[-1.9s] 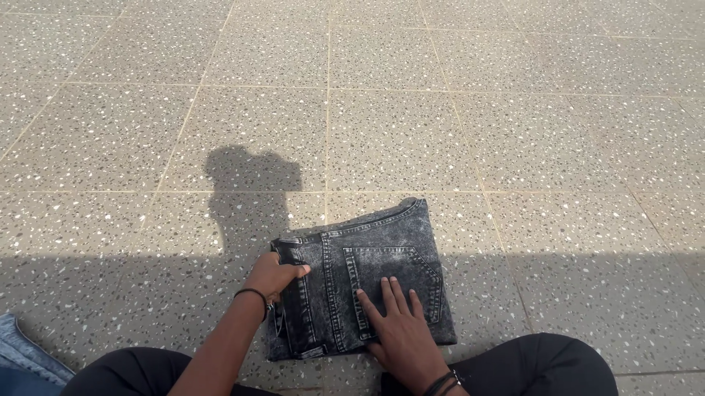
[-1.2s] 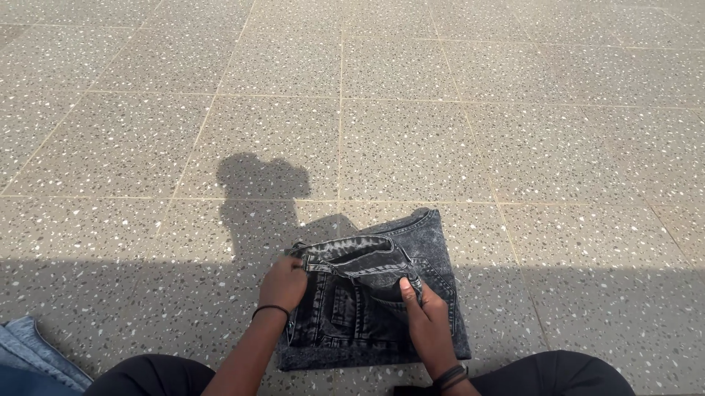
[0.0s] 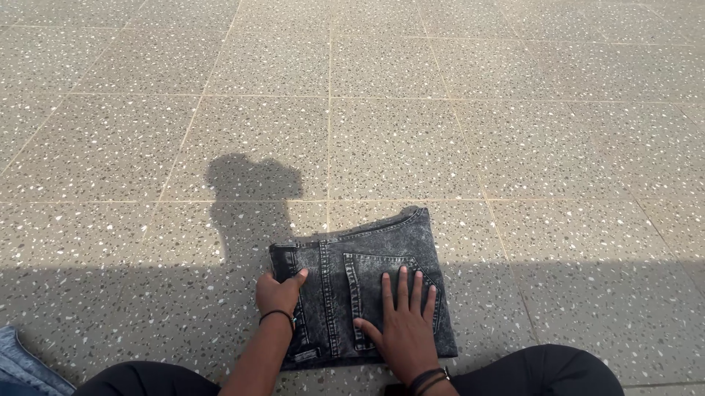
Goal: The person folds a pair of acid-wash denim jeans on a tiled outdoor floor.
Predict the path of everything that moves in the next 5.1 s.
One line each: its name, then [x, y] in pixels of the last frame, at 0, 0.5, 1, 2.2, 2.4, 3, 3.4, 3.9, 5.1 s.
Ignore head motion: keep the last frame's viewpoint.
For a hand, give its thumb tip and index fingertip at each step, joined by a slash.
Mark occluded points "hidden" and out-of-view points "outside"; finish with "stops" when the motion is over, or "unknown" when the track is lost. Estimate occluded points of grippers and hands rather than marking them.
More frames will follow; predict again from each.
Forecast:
left hand: [305, 276]/[290, 279] [365, 285]/[342, 248] [335, 274]/[320, 242] [358, 275]/[318, 240] [357, 274]/[318, 240] [353, 272]/[321, 245] [357, 271]/[325, 241] [352, 252]/[314, 227] [344, 232]/[339, 230]
right hand: [356, 320]/[391, 271] [362, 314]/[382, 276] [326, 298]/[337, 262] [370, 290]/[410, 261] [370, 296]/[408, 269] stops

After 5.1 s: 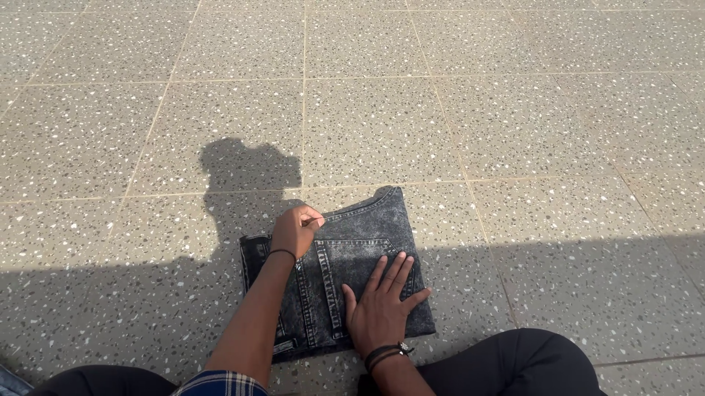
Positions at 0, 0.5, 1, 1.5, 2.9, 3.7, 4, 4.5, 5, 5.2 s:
left hand: [320, 224]/[315, 222] [290, 227]/[271, 233] [292, 221]/[270, 243] [270, 347]/[238, 371] [271, 302]/[244, 302] [267, 283]/[253, 287] [264, 265]/[264, 264] [274, 270]/[249, 269] [268, 270]/[242, 270] [270, 263]/[263, 268]
right hand: [347, 286]/[385, 260] [347, 287]/[385, 256] [347, 287]/[385, 257] [349, 293]/[390, 263] [412, 315]/[445, 294] [419, 299]/[435, 280] [309, 349]/[330, 275] [348, 322]/[315, 285] [335, 326]/[324, 289] [338, 328]/[325, 284]

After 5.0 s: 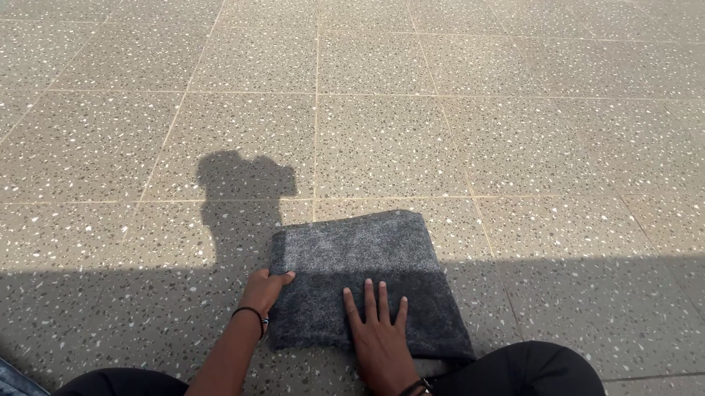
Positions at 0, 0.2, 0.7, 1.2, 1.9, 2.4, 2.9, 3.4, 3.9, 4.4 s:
dark acid-wash denim jeans: [363, 286] [364, 283] [382, 270] [428, 280] [378, 286] [320, 279] [317, 280] [304, 284] stops
left hand: [292, 274]/[266, 273] [297, 266]/[288, 271] [304, 244]/[312, 238] [285, 264]/[266, 277] [259, 246]/[265, 253] [271, 254]/[265, 259] [251, 263]/[243, 259] [261, 245]/[249, 219] [308, 258]/[276, 230] [309, 258]/[276, 231]
right hand: [359, 329]/[349, 292] [362, 331]/[350, 288] [431, 261]/[428, 250] [541, 259]/[555, 244] [490, 257]/[511, 235] [295, 349]/[299, 298] [352, 332]/[348, 296] [346, 331]/[342, 298] [310, 358]/[336, 302] [304, 307]/[317, 267]

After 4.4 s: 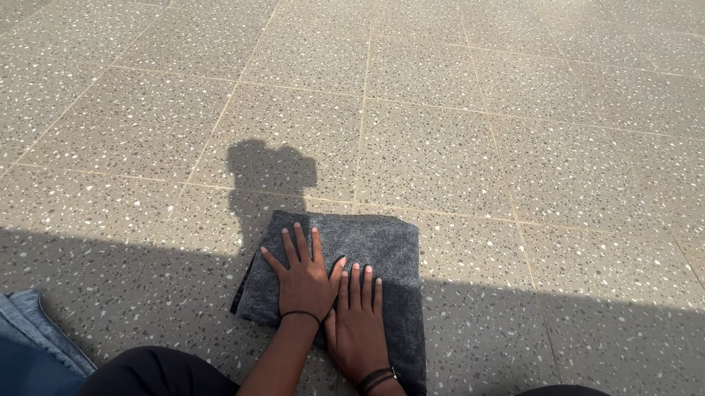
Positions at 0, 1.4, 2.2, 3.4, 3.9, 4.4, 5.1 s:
dark acid-wash denim jeans: [336, 286] [336, 286] [338, 289] [375, 301] [370, 297] [372, 293] [369, 289]
left hand: [342, 260]/[312, 229] [386, 306]/[381, 270] [259, 324]/[270, 272] [294, 238]/[268, 221] [299, 264]/[288, 270] [307, 245]/[297, 245] [303, 242]/[304, 248]
right hand: [332, 309]/[349, 271] [342, 378]/[394, 304] [382, 379]/[387, 310] [455, 234]/[496, 215] [378, 361]/[429, 295] [377, 360]/[366, 303] [374, 275]/[375, 263]

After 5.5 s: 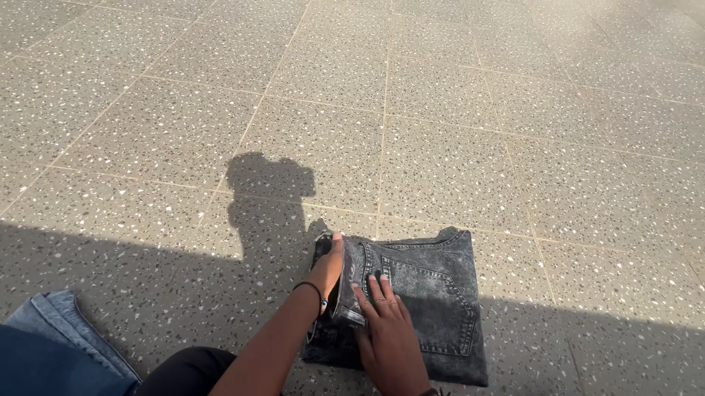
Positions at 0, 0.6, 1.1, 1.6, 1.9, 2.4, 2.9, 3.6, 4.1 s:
dark acid-wash denim jeans: [397, 308] [389, 303] [393, 303] [394, 294] [394, 294] [394, 294] [394, 294] [394, 294] [389, 281]
left hand: [337, 237]/[343, 258] [343, 250]/[331, 258] [343, 255]/[322, 256] [346, 249]/[311, 242] [403, 284]/[372, 236] [409, 284]/[377, 237] [421, 296]/[421, 259] [419, 296]/[415, 259] [352, 315]/[334, 345]
right hand: [356, 326]/[364, 291] [348, 314]/[353, 303] [316, 352]/[334, 305] [328, 338]/[338, 305] [327, 341]/[339, 303] [331, 394]/[353, 333] [407, 291]/[430, 266] [438, 296]/[479, 273] [472, 292]/[489, 279]

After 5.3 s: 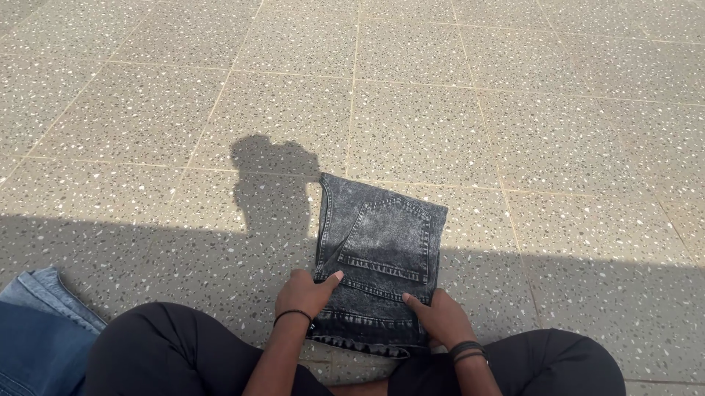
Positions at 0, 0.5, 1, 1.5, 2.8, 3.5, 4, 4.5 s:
dark acid-wash denim jeans: [377, 264] [370, 249] [372, 249] [375, 252] [382, 250] [421, 253] [375, 263] [377, 266]
left hand: [338, 276]/[307, 286] [348, 271]/[310, 278] [354, 267]/[321, 268] [340, 263]/[329, 277] [351, 260]/[330, 274] [312, 213]/[306, 209] [337, 259]/[292, 244] [386, 281]/[365, 243]
right hand: [409, 295]/[433, 306] [416, 264]/[428, 275] [423, 278]/[442, 286] [425, 278]/[439, 285] [360, 335]/[371, 265] [508, 220]/[500, 216] [432, 267]/[461, 272] [366, 262]/[386, 229]

